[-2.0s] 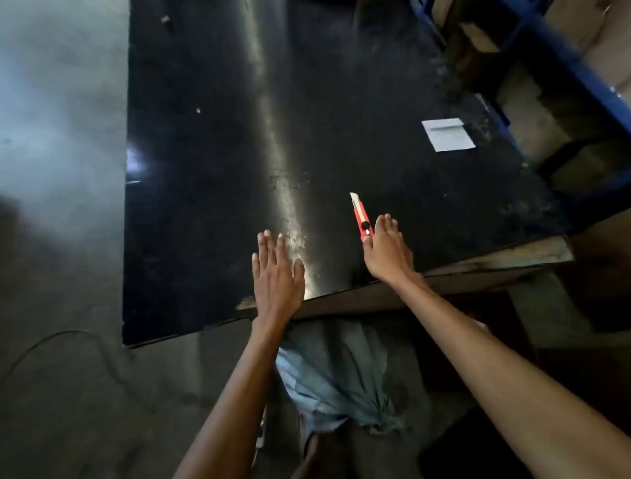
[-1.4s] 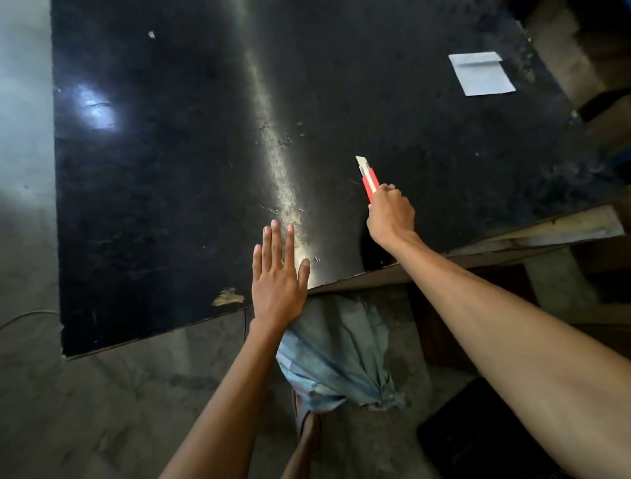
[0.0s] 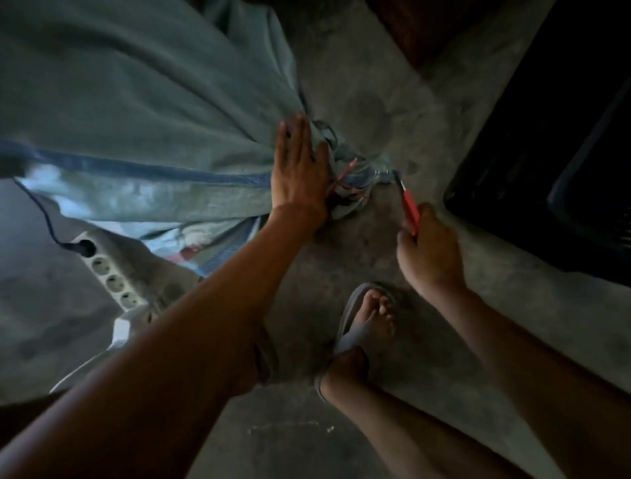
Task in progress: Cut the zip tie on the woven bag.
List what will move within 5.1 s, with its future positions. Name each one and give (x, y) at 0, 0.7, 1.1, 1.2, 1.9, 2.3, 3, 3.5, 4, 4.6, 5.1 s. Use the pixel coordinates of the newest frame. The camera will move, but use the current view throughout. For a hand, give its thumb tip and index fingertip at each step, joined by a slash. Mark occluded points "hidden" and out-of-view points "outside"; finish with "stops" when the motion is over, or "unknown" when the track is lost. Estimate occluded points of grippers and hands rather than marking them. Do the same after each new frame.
red utility knife: (410, 207) outside outside outside (209, 79) (154, 30) (212, 23) (239, 29) (250, 39) (256, 59) (279, 50)
striped blue-green woven bag: (168, 138) (122, 105) (135, 99) (135, 109) (121, 171) (147, 164) (152, 178) (160, 183) (182, 200) (186, 197) (192, 202)
red plastic tie: (345, 183) outside outside hidden hidden outside hidden hidden outside outside outside
left hand: (339, 181)/(320, 135) (307, 14)/outside outside outside unknown
right hand: (408, 224)/(407, 220) outside outside outside (183, 68)/(212, 103) (195, 50)/(189, 87) (186, 17)/(239, 27) (191, 15)/(257, 10) (191, 10)/(251, 36) (200, 32)/(263, 55) (229, 17)/(290, 32)

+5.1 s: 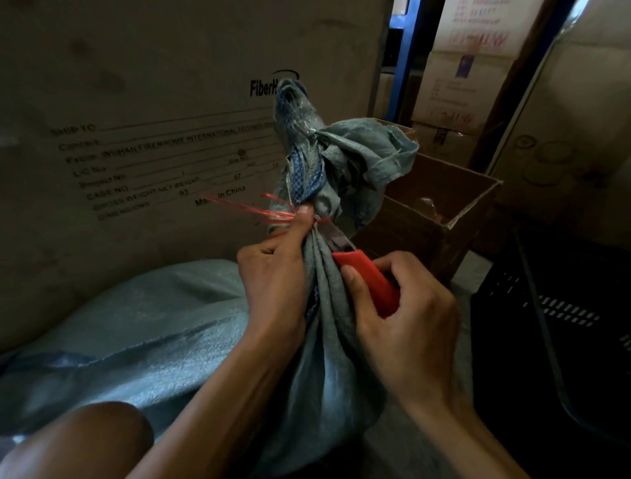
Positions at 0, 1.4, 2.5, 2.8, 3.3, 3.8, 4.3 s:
red utility knife: (366, 277) (472, 228) (405, 224) (394, 248) (396, 245) (398, 270) (467, 230)
striped blue-green woven bag: (291, 375) (309, 367) (298, 364) (301, 368) (303, 368) (283, 360) (308, 378)
red plastic tie: (286, 215) (339, 225) hidden hidden hidden hidden hidden
left hand: (312, 207)/(331, 236) (393, 256)/(372, 242) (328, 203)/(351, 223) (330, 206)/(357, 228) (339, 206)/(357, 222) (297, 196)/(333, 223) (356, 229)/(381, 245)
right hand: (347, 266)/(364, 275) (411, 253)/(426, 218) (398, 240)/(400, 244) (381, 256)/(387, 260) (382, 252)/(390, 254) (382, 274)/(393, 284) (405, 254)/(422, 246)

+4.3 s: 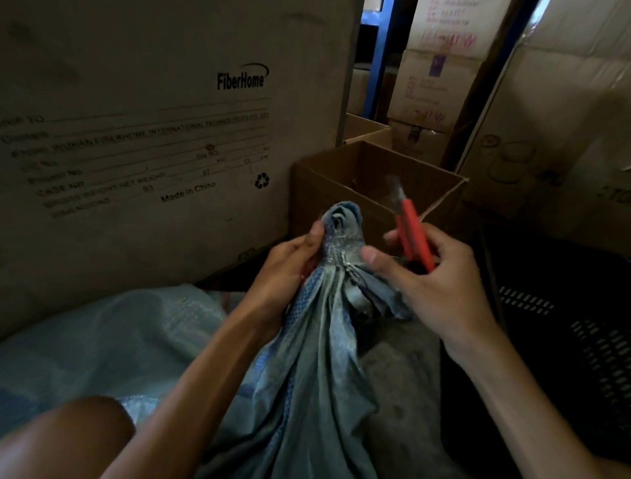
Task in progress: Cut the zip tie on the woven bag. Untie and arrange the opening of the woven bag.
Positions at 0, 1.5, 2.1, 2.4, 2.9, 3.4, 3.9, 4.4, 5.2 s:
red utility knife: (413, 229) hidden (363, 465) stops
striped blue-green woven bag: (271, 375) (217, 437) (226, 416) (240, 384) (244, 379) (240, 368) (259, 364) (266, 359) (267, 359)
left hand: (321, 226)/(347, 242) (259, 303)/(264, 269) (288, 254)/(277, 268) (292, 219)/(301, 251) (269, 220)/(279, 244) (250, 226)/(265, 234) (268, 213)/(268, 214) (231, 208)/(230, 216) (250, 200)/(239, 212)
right hand: (363, 251)/(383, 243) (353, 429)/(362, 420) (309, 293)/(322, 262) (325, 192)/(332, 161) (284, 256)/(303, 250) (370, 219)/(373, 238) (384, 233)/(390, 226) (423, 241)/(429, 233) (417, 253)/(415, 254)

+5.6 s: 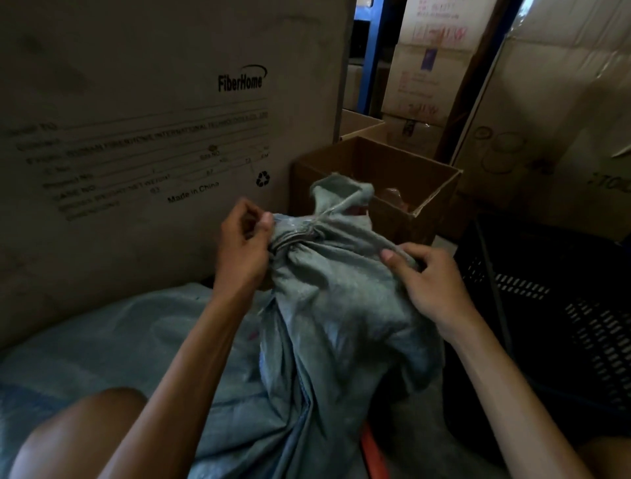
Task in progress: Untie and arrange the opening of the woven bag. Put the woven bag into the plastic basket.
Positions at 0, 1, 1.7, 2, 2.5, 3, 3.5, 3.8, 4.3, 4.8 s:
striped blue-green woven bag: (281, 351) (281, 358) (246, 332) (245, 169) hidden outside outside outside outside outside
left hand: (270, 211)/(271, 225) (253, 271)/(245, 272) (234, 246)/(235, 260) (196, 108)/(202, 120) unknown
right hand: (381, 249)/(374, 253) (435, 301)/(458, 289) (359, 286)/(347, 298) (303, 134)/(329, 187) unknown

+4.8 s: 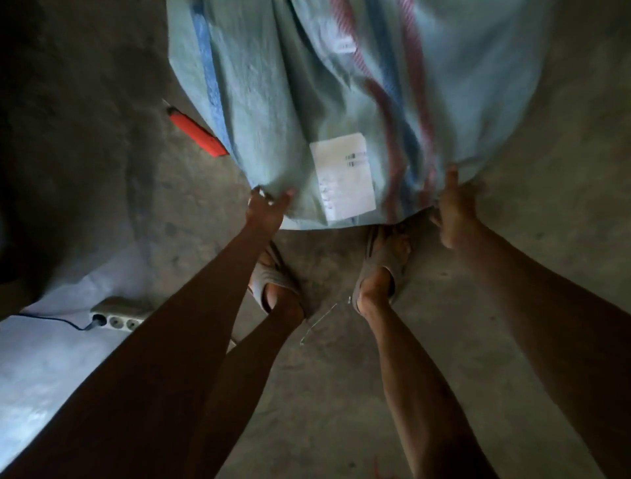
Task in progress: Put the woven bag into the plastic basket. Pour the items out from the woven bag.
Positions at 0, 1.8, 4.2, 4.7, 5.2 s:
left hand: (296, 194)/(277, 196) (282, 207)/(260, 227) unknown
right hand: (456, 155)/(458, 184) (521, 102)/(527, 101) unknown

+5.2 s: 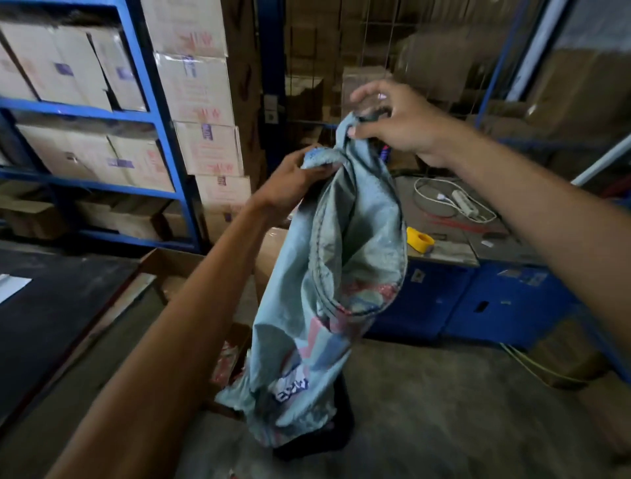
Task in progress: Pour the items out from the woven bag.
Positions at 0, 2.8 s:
striped blue-green woven bag: (320, 291) (324, 265)
left hand: (335, 172)/(337, 167) (296, 180)/(311, 194)
right hand: (349, 132)/(350, 102) (375, 307)/(381, 297)

